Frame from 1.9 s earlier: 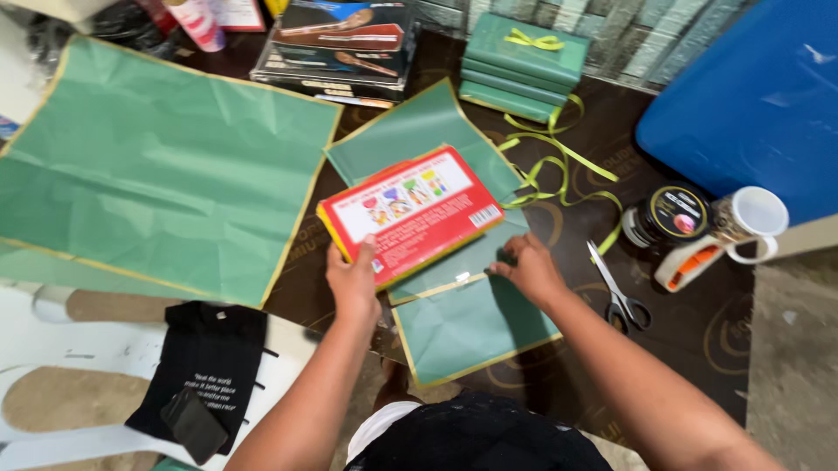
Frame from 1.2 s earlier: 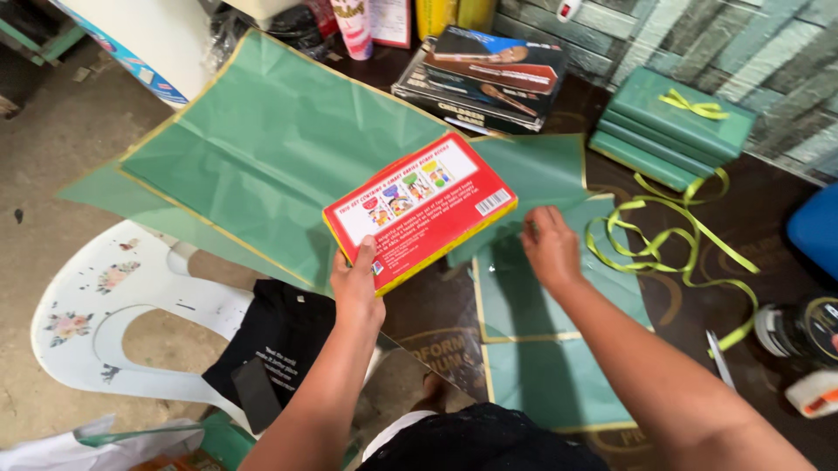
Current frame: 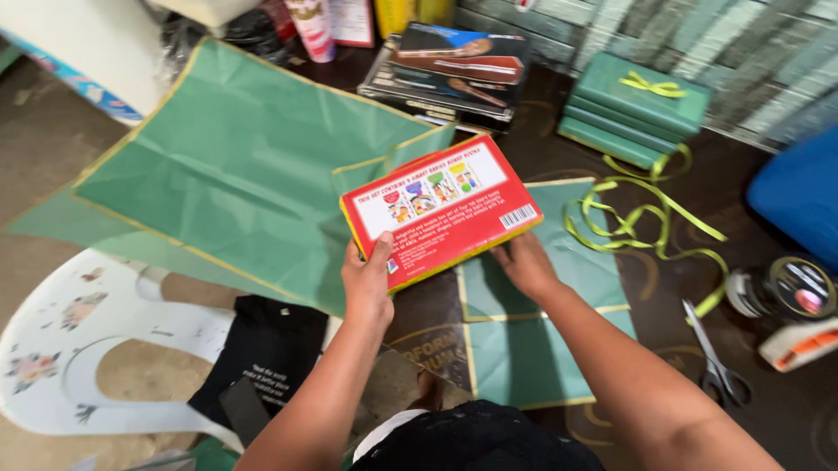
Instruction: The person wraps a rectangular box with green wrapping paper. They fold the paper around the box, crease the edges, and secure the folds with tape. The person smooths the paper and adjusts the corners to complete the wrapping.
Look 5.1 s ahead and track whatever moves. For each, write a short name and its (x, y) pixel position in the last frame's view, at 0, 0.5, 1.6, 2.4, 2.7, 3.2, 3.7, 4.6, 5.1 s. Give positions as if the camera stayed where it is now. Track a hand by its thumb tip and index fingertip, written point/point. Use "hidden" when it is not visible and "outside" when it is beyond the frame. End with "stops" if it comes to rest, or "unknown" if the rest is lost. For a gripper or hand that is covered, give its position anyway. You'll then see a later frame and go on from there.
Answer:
red book-set box: (441, 212) (580, 279) (580, 282) (589, 280) (596, 280) (598, 283) (589, 271) (389, 173) (382, 170)
folded green paper offcut: (386, 164) (386, 164) (439, 203) (393, 210) stops
small rectangular green paper sheet: (543, 294) (577, 339) (531, 244) stops
left hand: (386, 233)/(377, 227) (510, 276)/(490, 258) (484, 256)/(478, 234) (509, 277)/(499, 251) (507, 279)/(504, 244) (508, 277)/(504, 242) (510, 261)/(497, 244) (350, 194)/(332, 199) (331, 200)/(323, 196)
right hand: (493, 249)/(497, 227) (664, 284)/(664, 272) (607, 315)/(634, 284) (622, 311)/(631, 303) (627, 313)/(640, 309) (628, 316)/(645, 312) (622, 297)/(638, 281) (465, 211)/(465, 180) (429, 216)/(425, 198)

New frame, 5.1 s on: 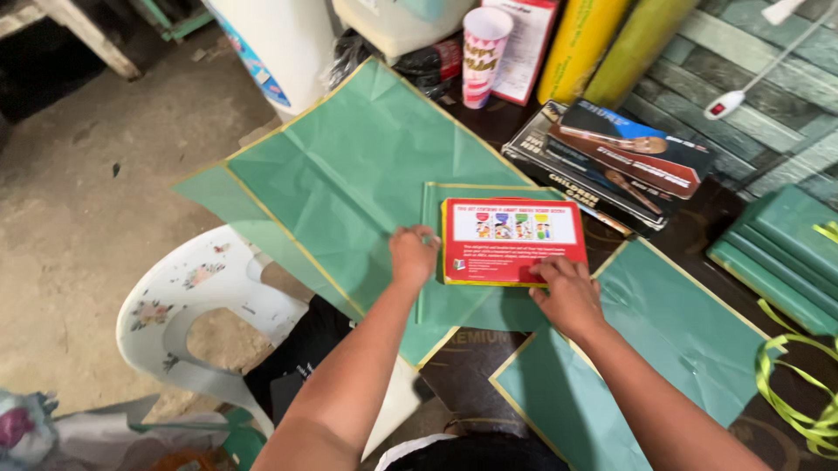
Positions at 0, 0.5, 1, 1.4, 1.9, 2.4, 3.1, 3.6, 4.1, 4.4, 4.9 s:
large green wrapping sheet: (367, 196) (391, 198) (373, 177) (379, 189) (370, 191) (382, 166) (459, 87) (705, 208) (799, 440) (665, 404) (580, 384)
left hand: (435, 238)/(429, 232) (364, 266)/(337, 266) (356, 218)/(345, 247) (355, 244)/(326, 233) (347, 241)/(329, 247) (372, 182)/(361, 179) (526, 153)/(509, 133) outside/(809, 247) (749, 299)/(762, 272) (590, 291)/(602, 279) (496, 285)/(501, 269)
right hand: (533, 294)/(534, 272) (477, 292)/(475, 275) (453, 297)/(454, 280) (438, 297)/(439, 280) (444, 296)/(446, 279) (455, 304)/(453, 281) (536, 292)/(535, 282) (686, 309)/(662, 293) outside outside (713, 382)/(708, 380)

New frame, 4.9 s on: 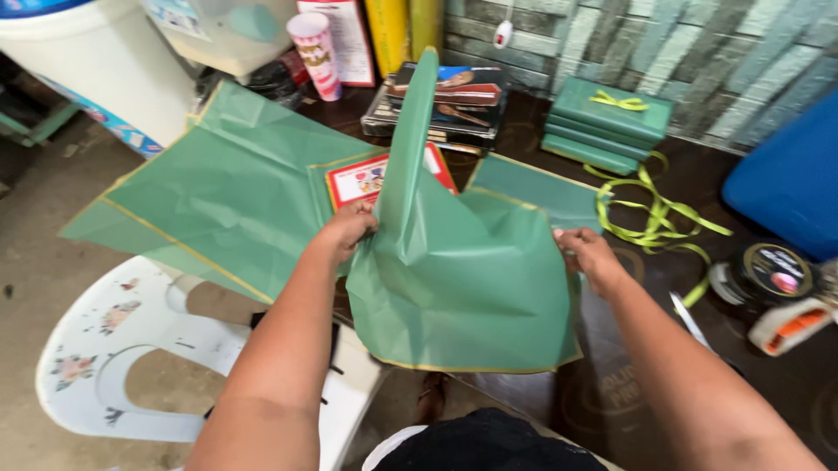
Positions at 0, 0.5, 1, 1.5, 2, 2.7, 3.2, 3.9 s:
red book-set box: (367, 181) (367, 181) (367, 181) (367, 181) (372, 181) (375, 178) (433, 150) (558, 284)
large green wrapping sheet: (452, 262) (459, 236) (533, 248) (511, 249) (485, 224) stops
left hand: (379, 224)/(379, 212) (398, 187)/(403, 149) (427, 222)/(433, 205) (430, 236)/(428, 208) (346, 202)/(325, 193) (346, 200)/(339, 195) (384, 168)/(369, 143) (504, 268)/(498, 244)
right hand: (558, 234)/(559, 237) (581, 205)/(584, 187) (643, 281)/(641, 262) (513, 292)/(512, 266) (426, 205)/(422, 186) (423, 177)/(434, 158) (478, 164)/(514, 140) (594, 307)/(640, 297)

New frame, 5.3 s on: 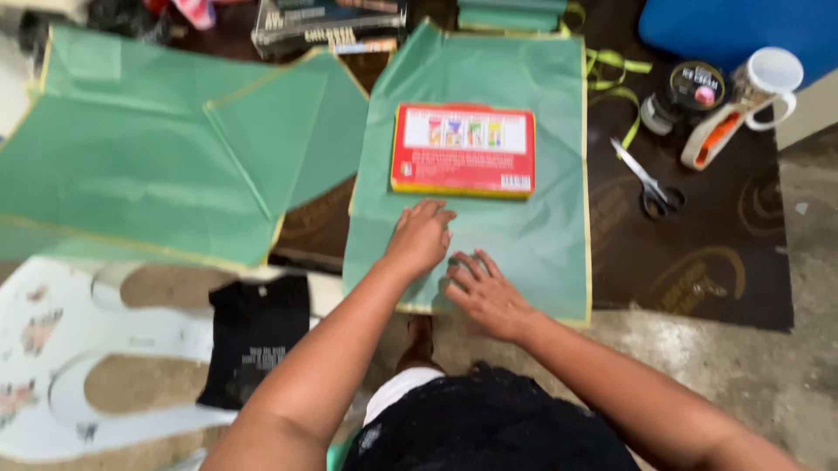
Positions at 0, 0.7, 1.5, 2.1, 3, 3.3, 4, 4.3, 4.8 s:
large green wrapping sheet: (471, 209) (488, 116) (471, 97) (481, 78) (476, 63) (477, 61) (467, 81) (465, 76) (471, 61)
left hand: (448, 237)/(453, 216) (446, 216)/(448, 202) (448, 99)/(448, 93) (447, 111)/(442, 101) (445, 105)/(445, 94) (468, 130)/(464, 105) (455, 116)/(444, 98) stops
right hand: (471, 326)/(447, 287) (519, 199)/(514, 194) (511, 97)/(512, 94) (505, 104)/(503, 103) (455, 142)/(459, 107) (466, 137)/(467, 105) (468, 70)/(479, 30) (462, 56)/(469, 36) (466, 32)/(473, 23)

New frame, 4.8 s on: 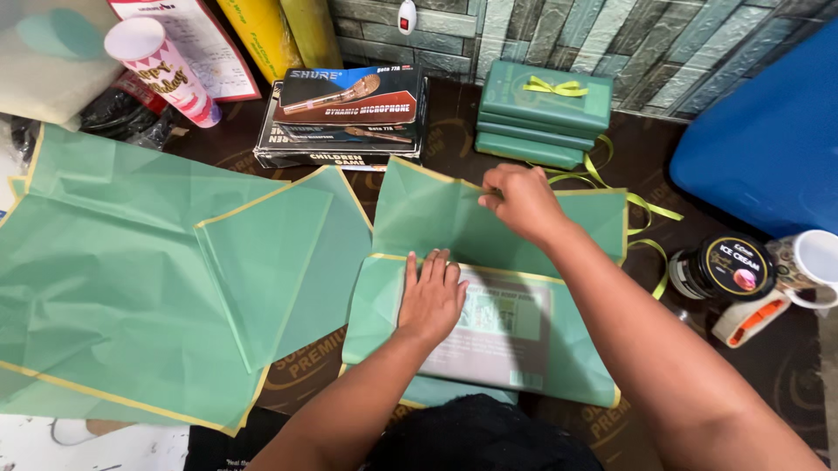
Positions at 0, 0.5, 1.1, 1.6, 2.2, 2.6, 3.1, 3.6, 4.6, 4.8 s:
large green wrapping sheet: (487, 277) (487, 311) (496, 311) (493, 317) (484, 307) (478, 305) (482, 287) (485, 282) (472, 285) (473, 284)
left hand: (465, 284)/(455, 264) (462, 304)/(462, 292) (458, 365)/(449, 345) (403, 367)/(412, 354) (460, 390)/(472, 363) (465, 390)/(480, 363) (477, 364)/(478, 358) (488, 341)/(481, 334) (514, 331)/(526, 315) (529, 319)/(539, 310)
right hand: (483, 203)/(492, 194) (480, 282)/(491, 277) (469, 365)/(474, 364) (462, 371)/(463, 362) (529, 381)/(522, 368) (541, 400)/(542, 393) (529, 378)/(523, 364) (498, 364)/(499, 349) (526, 375)/(523, 362) (531, 372)/(532, 358)

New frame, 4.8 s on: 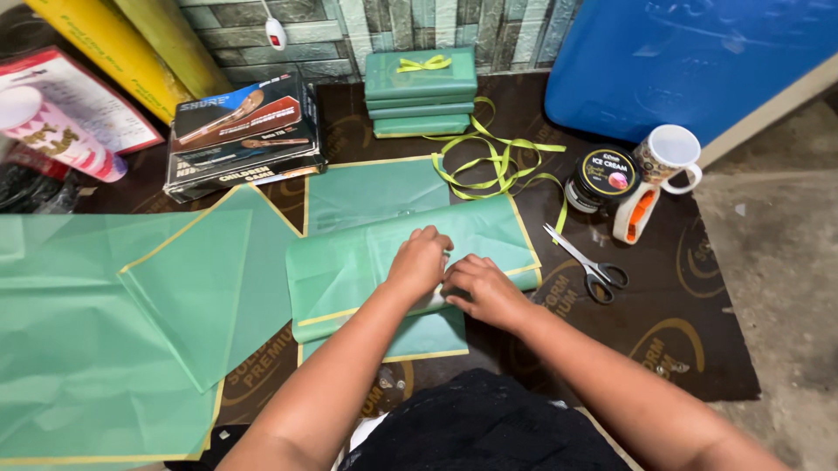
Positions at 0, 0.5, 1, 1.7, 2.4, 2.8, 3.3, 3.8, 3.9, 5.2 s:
piece of clear tape: hidden hidden hidden (787, 37) (796, 33) (619, 136) hidden hidden hidden hidden
left hand: (442, 261)/(448, 251) (485, 183)/(494, 175) (711, 83)/(720, 75) (803, 17)/outside (805, 16)/outside (591, 111)/(598, 94) (428, 310)/(425, 296) (404, 309)/(403, 296) (387, 298)/(394, 279) (412, 307)/(410, 305)
right hand: (450, 303)/(448, 290) (489, 235)/(492, 216) (738, 98)/(746, 91) (801, 34)/(797, 52) (805, 31)/(812, 43) (630, 140)/(650, 128) (463, 288)/(455, 247) (443, 289)/(433, 243) (443, 289)/(435, 242) (456, 272)/(439, 254)

